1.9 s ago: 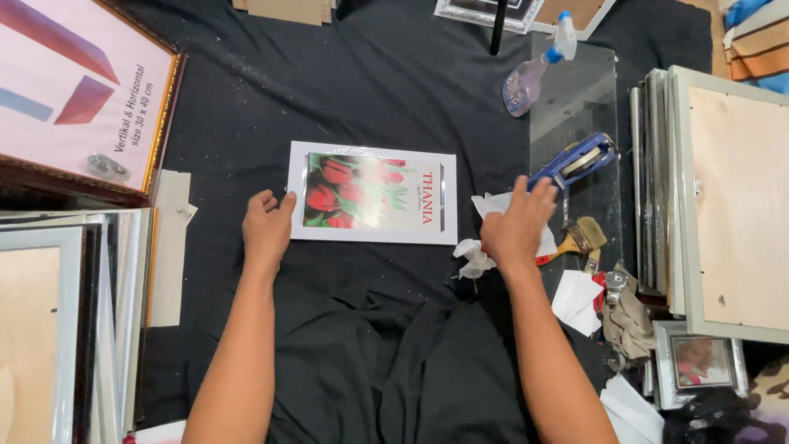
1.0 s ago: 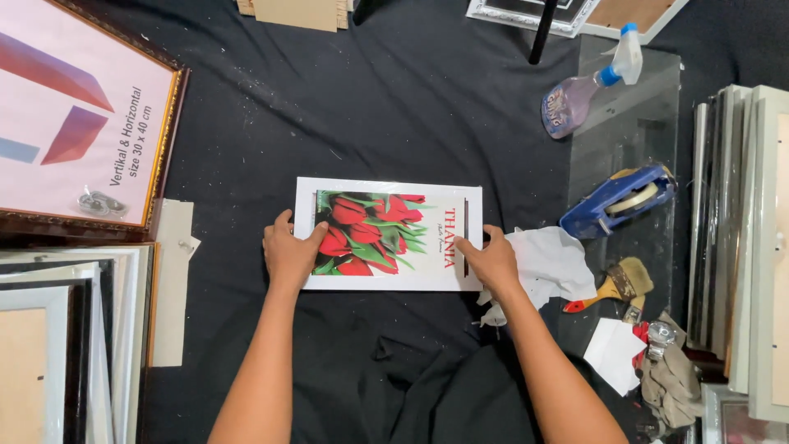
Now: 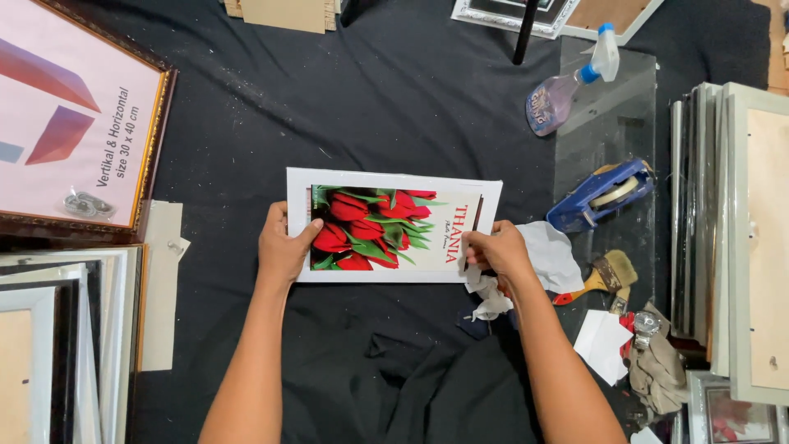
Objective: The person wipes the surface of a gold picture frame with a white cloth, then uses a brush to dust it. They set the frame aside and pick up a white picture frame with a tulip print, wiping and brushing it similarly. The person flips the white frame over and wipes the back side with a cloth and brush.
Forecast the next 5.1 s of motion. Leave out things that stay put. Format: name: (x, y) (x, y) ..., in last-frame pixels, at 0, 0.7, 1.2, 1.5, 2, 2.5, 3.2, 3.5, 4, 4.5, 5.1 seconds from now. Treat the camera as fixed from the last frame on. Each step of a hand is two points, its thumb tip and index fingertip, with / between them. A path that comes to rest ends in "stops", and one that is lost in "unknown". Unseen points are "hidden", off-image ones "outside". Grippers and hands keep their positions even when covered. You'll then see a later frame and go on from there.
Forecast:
white picture frame with tulip print: (388, 227) (407, 225) (395, 211) (393, 219) (390, 229) (386, 230) (382, 234) stops
white wiping cloth: (546, 257) (546, 257) (546, 257) (546, 257) (546, 257) (546, 257) (546, 257) (569, 268) (578, 295) (582, 268) (489, 251)
left hand: (320, 222)/(300, 213) (318, 225)/(300, 227) (283, 209)/(278, 210) (307, 223)/(311, 210) (309, 230)/(310, 218) (311, 233)/(302, 222) (294, 224)/(290, 225) (293, 228)/(283, 222) (346, 267)/(318, 223) (343, 265)/(299, 230) (329, 269)/(273, 216)
right hand: (463, 238)/(477, 236) (514, 204)/(486, 218) (500, 229)/(507, 206) (484, 235)/(478, 207) (467, 240)/(464, 221) (469, 240)/(472, 229) (476, 234)/(485, 231) (508, 243)/(515, 235) (507, 253)/(519, 245) (583, 246)/(583, 250) (434, 275)/(447, 247)

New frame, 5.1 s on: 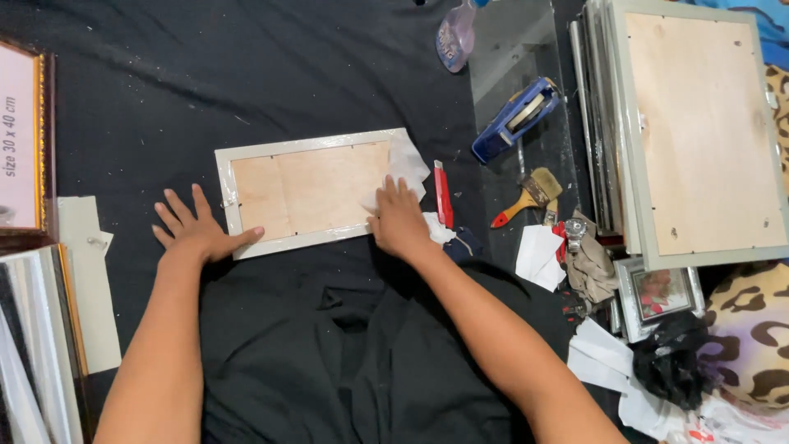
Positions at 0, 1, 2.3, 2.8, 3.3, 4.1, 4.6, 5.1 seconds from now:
white wiping cloth: (404, 173) (357, 167) (280, 230) (351, 156) (464, 138) stops
paintbrush with yellow and red handle: (529, 196) (529, 196) (529, 196) (529, 196) (529, 196) (534, 180) (405, 150) (441, 150)
right hand: (372, 219)/(381, 192) (346, 199)/(370, 170) (284, 283)/(284, 244) (321, 201)/(347, 171) (439, 205)/(456, 196) (515, 174)/(521, 178) (398, 142)/(394, 146) (445, 140)/(442, 148)

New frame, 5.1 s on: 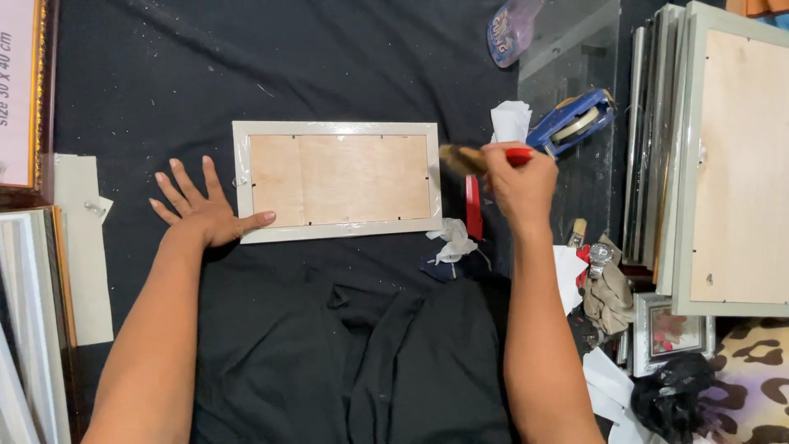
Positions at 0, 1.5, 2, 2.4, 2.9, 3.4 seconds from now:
white picture frame with tulip print: (338, 179) (339, 177) (337, 176) (337, 174) (331, 174) (275, 189)
paintbrush with yellow and red handle: (481, 158) (389, 218) (391, 214) (372, 217) (370, 206) (233, 235)
left hand: (278, 219)/(206, 160) (276, 219)/(205, 161) (276, 220)/(204, 160) (276, 220)/(204, 158) (299, 238)/(258, 194) (319, 219)/(309, 220)
right hand: (490, 150)/(484, 157) (387, 216)/(387, 216) (395, 203)/(396, 210) (370, 207)/(375, 214) (378, 192)/(381, 196) (252, 237)/(296, 245)

